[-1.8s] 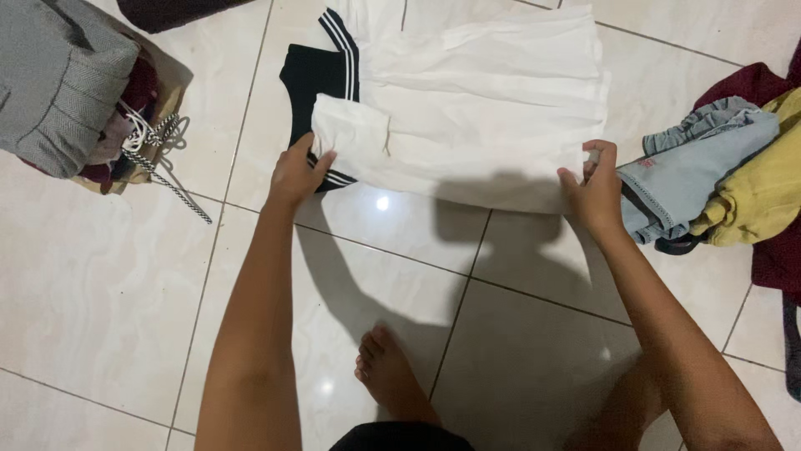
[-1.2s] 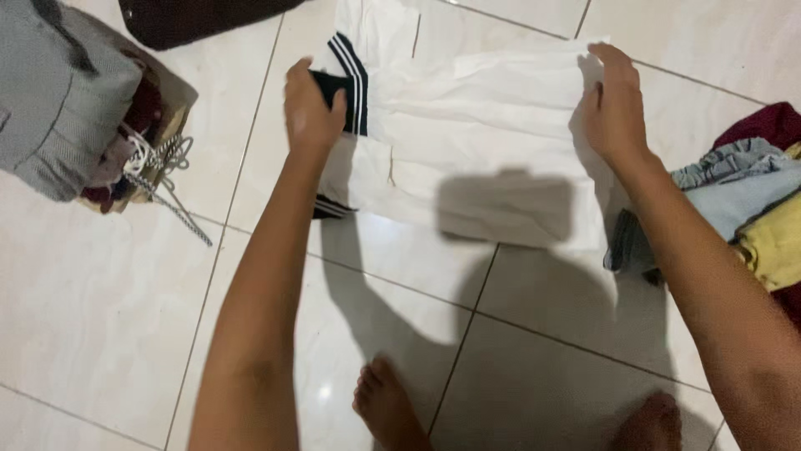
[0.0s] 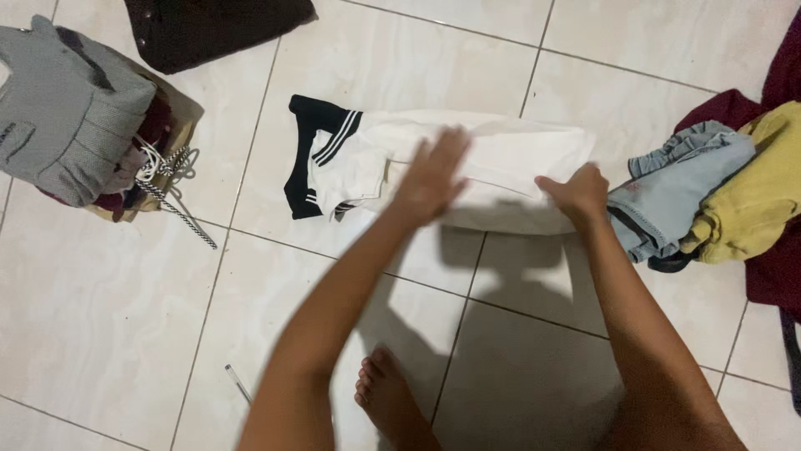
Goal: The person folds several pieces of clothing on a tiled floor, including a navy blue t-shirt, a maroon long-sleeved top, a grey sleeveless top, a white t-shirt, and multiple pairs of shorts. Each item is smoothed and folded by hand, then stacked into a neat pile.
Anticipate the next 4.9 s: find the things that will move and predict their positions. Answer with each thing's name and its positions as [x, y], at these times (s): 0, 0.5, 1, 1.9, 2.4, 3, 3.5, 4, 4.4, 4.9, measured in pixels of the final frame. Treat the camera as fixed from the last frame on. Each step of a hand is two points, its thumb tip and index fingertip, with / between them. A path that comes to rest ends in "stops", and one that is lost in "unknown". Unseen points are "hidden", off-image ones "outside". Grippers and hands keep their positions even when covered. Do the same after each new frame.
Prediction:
white dress with navy striped collar: [444, 169] [405, 150] [406, 159] [489, 183] [437, 139] [108, 94] [78, 111] [33, 141] stops
light blue denim shorts: [678, 190] [678, 190] [678, 190] [678, 190] [678, 190] [678, 190] [678, 190] [678, 190] [678, 190] [605, 143]
left hand: [465, 180]/[467, 138] [370, 133]/[364, 121] [370, 161]/[340, 146] [463, 188]/[449, 134] [406, 153]/[398, 144] [89, 135]/[81, 119] [92, 139]/[62, 183] [422, 62]/outside [624, 210]/[655, 120] [672, 93]/[700, 53]
right hand: [539, 182]/[580, 177] [411, 177]/[417, 152] [421, 185]/[421, 144] [487, 221]/[503, 268] [448, 164]/[467, 174] [120, 96]/[121, 6] [179, 137]/[110, 99] [427, 92]/[411, 22] [639, 233]/[660, 138] [641, 143]/[678, 62]

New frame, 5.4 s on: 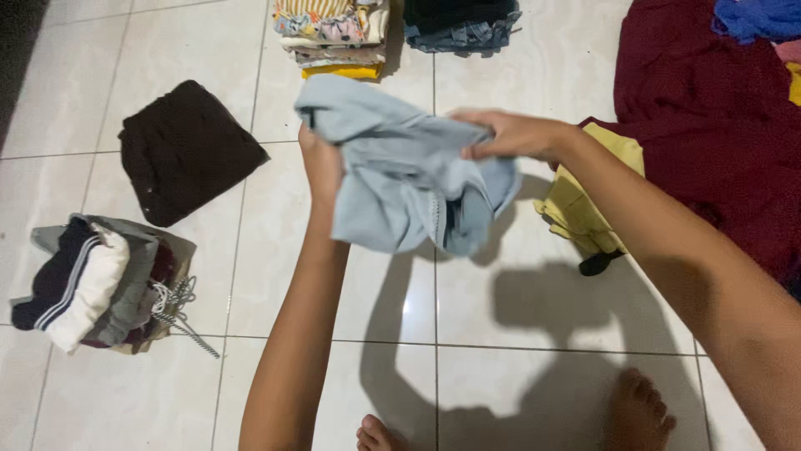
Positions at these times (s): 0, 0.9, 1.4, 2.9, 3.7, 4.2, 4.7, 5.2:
light blue denim shorts: [407, 173] [426, 268] [455, 237] [502, 196] [456, 191] [389, 180] [432, 187] [459, 283]
left hand: [320, 109]/[339, 105] [436, 239]/[453, 218] [452, 171]/[427, 169] [462, 167]/[475, 153] [417, 154]/[398, 163] [359, 149]/[393, 127] [395, 150]/[429, 146] [476, 203]/[467, 218]
right hand: [461, 163]/[446, 133] [508, 166]/[482, 146] [469, 222]/[460, 229] [505, 143]/[498, 126] [470, 178]/[462, 157] [414, 292]/[403, 268] [501, 135]/[493, 80] [482, 216]/[442, 164]

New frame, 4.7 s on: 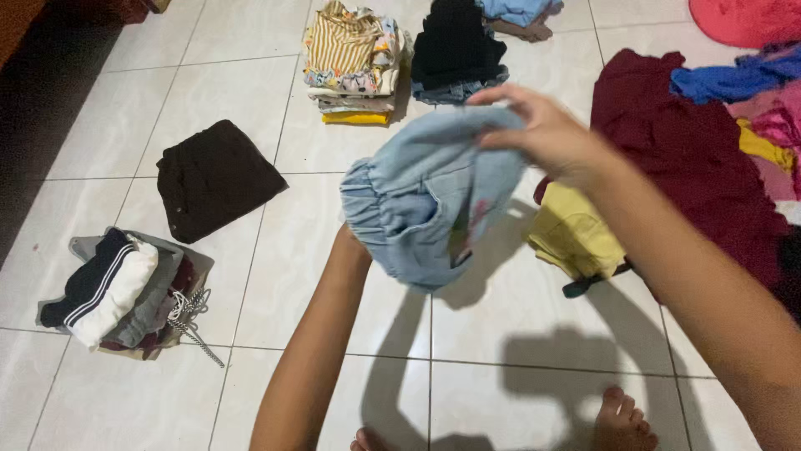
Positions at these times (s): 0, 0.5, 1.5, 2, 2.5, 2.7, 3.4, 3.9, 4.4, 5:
light blue denim shorts: [428, 194] [450, 269] [473, 176] [521, 223] [453, 172] [450, 182] [417, 218] [411, 214] [396, 218] [389, 219]
left hand: [398, 165]/[426, 165] [464, 202]/[458, 221] [407, 182]/[423, 152] [437, 226]/[415, 233] [377, 157]/[346, 149] [374, 153]/[349, 135] [450, 308]/[446, 249] [424, 259]/[421, 247] [365, 250]/[361, 242] [345, 259]/[364, 236]
right hand: [482, 145]/[476, 106] [467, 204]/[435, 168] [514, 167]/[510, 156] [560, 135]/[565, 125] [531, 137]/[528, 123] [520, 132]/[515, 99] [506, 260]/[461, 233] [448, 174]/[453, 177] [380, 227]/[367, 208] [416, 272]/[385, 240]

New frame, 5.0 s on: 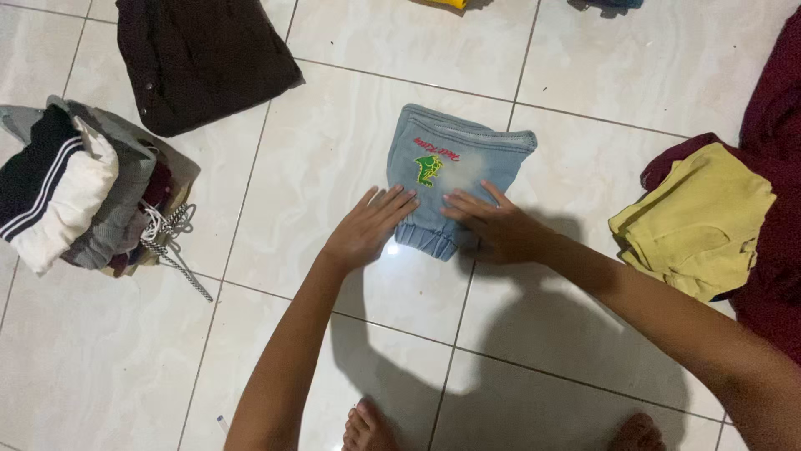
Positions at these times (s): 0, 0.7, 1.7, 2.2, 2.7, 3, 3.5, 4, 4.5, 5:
light blue denim shorts: [451, 175] [470, 197] [487, 234] [526, 209] [680, 31] outside [657, 36] stops
pale yellow shorts: [695, 222] [695, 222] [695, 222] [695, 222] [695, 222] [695, 222] [695, 222] [656, 200] [568, 181] [550, 301]
left hand: [384, 223]/[414, 198] [431, 180]/[431, 187] [470, 230]/[466, 227] [506, 212]/[481, 190] [468, 200]/[468, 190] [458, 205]/[465, 197] [466, 206]/[479, 204] [532, 221]/[530, 203] [512, 137]/[526, 155] [593, 252]/[468, 124]
right hand: [472, 255]/[441, 210] [498, 170]/[493, 190] [512, 224]/[493, 219] [549, 211]/[544, 183] [699, 42]/[708, 10] outside [616, 95]/[628, 56] [660, 178]/[656, 154] [606, 279]/[685, 109] [649, 243]/[625, 193]

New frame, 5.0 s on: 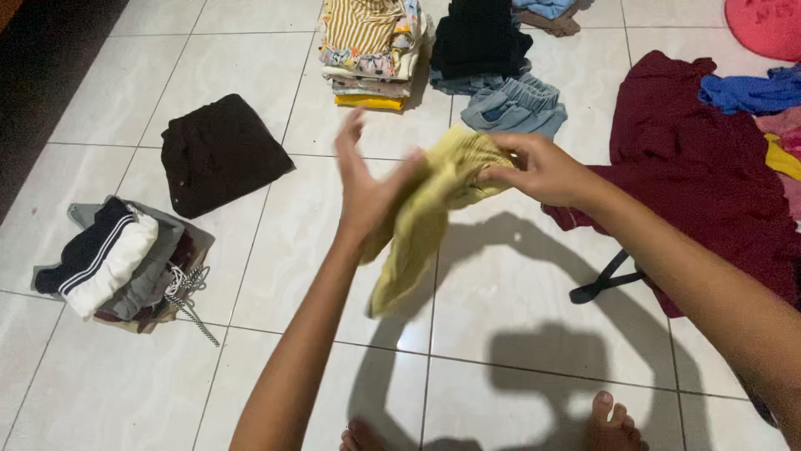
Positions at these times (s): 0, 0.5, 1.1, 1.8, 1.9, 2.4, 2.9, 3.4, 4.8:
pale yellow shorts: [428, 207] [479, 230] [458, 171] [427, 208] [426, 210] [418, 189] [420, 191] [418, 202] [523, 64]
left hand: [420, 153]/[363, 113] [460, 188]/[455, 170] [395, 143]/[377, 129] [448, 309]/[451, 259] [451, 298]/[452, 254] [394, 247]/[389, 236] [378, 235]/[365, 229] [386, 222]/[396, 234] [471, 151]/[462, 138]
right hand: [479, 177]/[466, 157] [476, 155]/[477, 132] [515, 118]/[514, 107] [512, 255]/[475, 237] [508, 252]/[475, 238] [453, 161]/[450, 152] [410, 227]/[399, 207] [418, 255]/[410, 234] [524, 85]/[546, 74]

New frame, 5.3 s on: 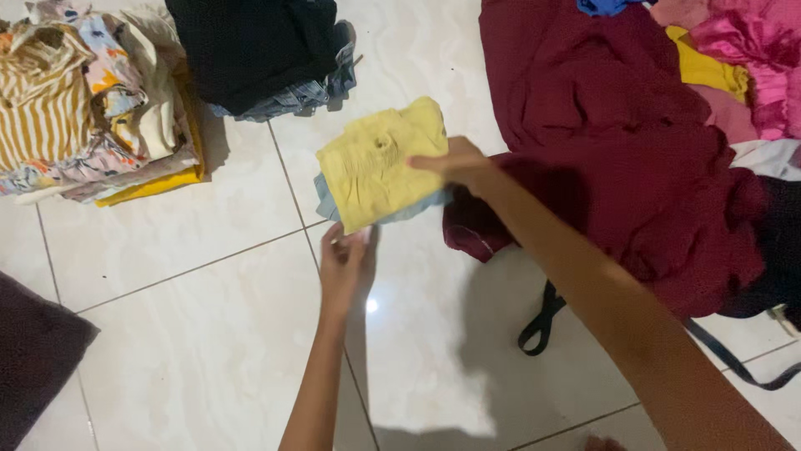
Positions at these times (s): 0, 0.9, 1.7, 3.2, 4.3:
light blue denim shorts: [382, 207] [427, 285] stops
pale yellow shorts: [382, 163] [408, 238] stops
pink tulle skirt: [757, 56] [757, 56] [696, 96] [271, 387] [294, 301]
left hand: [362, 237]/[343, 228] [503, 217]/[481, 168] [796, 222]/outside outside outside
right hand: [410, 163]/[416, 159] [590, 141]/[614, 82] outside outside/[267, 446] outside/[290, 424]

